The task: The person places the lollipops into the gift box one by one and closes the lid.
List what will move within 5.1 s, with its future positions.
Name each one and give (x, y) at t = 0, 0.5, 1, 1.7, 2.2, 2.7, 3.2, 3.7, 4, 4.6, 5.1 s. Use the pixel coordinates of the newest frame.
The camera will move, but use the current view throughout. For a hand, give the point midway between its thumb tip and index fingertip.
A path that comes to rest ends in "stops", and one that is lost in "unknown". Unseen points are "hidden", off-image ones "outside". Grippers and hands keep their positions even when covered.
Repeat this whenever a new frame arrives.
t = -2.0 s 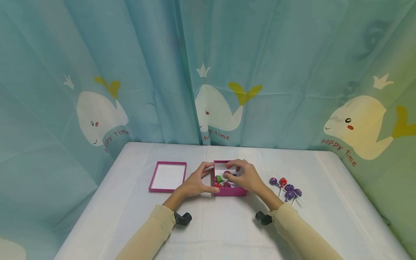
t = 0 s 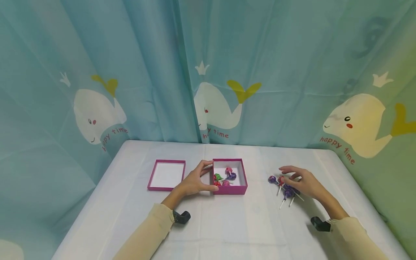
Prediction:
red lollipop: (282, 180) (281, 180) (281, 181) (280, 175) (273, 169) (262, 164) (246, 164) (237, 168) (234, 170) (234, 181) (238, 184)
right hand: (282, 176) (283, 180) (281, 183) (281, 177) (273, 172) (261, 166) (246, 166) (236, 170) (234, 172) stops

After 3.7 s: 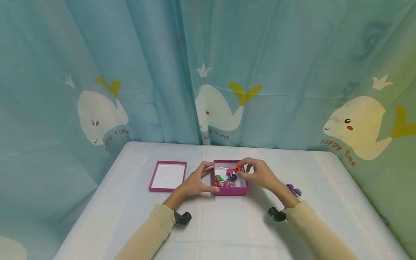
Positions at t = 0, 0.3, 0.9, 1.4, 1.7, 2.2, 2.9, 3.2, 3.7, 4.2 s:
red lollipop: (238, 169) (235, 171) (235, 182) (239, 185) (239, 185) (239, 185) (239, 185) (238, 184) (238, 185) hidden
right hand: (237, 171) (234, 173) (232, 178) (233, 176) (237, 174) (246, 175) (248, 177) (241, 176) (234, 177) (226, 177)

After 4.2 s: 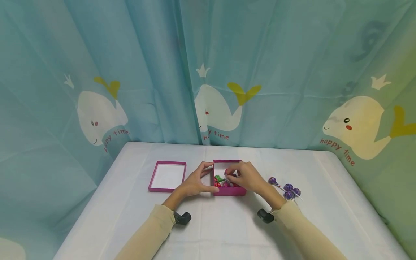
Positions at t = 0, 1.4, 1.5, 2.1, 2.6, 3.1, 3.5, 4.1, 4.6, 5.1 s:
purple lollipop: (272, 181) (272, 181) (272, 181) (272, 179) (270, 170) (263, 167) (257, 164) (241, 172) (233, 178) (232, 178)
right hand: (226, 177) (271, 176) (271, 177) (270, 182) (266, 172) (262, 168) (258, 165) (242, 173) (232, 180) (231, 180)

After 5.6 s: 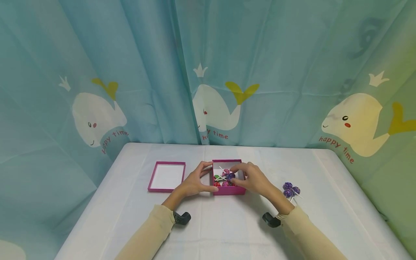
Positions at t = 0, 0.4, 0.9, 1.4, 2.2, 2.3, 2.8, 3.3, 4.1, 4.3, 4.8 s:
purple lollipop: (296, 190) (296, 190) hidden hidden (296, 191) (296, 191) (297, 192) (307, 188) (280, 163) (269, 159) (249, 160)
right hand: (231, 177) (236, 174) (262, 173) (290, 179) (298, 193) (298, 193) (298, 194) (309, 189) (281, 165) (269, 162) (248, 162)

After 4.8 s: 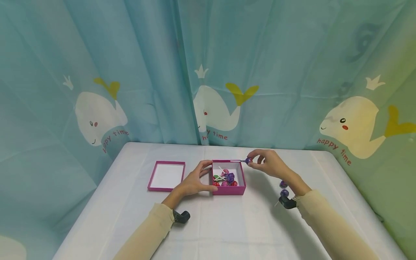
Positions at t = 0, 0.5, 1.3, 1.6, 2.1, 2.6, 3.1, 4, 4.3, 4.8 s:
purple lollipop: (248, 160) (232, 164) (230, 166) (230, 167) (230, 167) (232, 169) stops
right hand: (248, 162) (233, 165) (229, 168) (230, 168) (230, 169) (230, 168) (235, 168) (282, 169) (289, 173) (287, 180)

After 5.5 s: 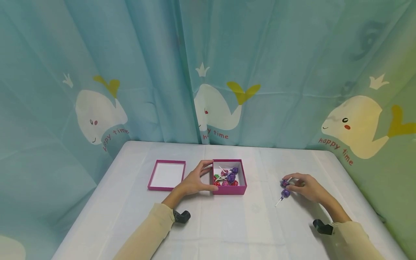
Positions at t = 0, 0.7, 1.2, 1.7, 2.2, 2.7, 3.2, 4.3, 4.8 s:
purple lollipop: (285, 183) (279, 177) (270, 169) (252, 165) (237, 165) (232, 167) stops
right hand: (285, 184) (279, 178) (269, 172) (251, 167) (236, 167) (231, 169) (230, 169) (256, 169) (280, 184)

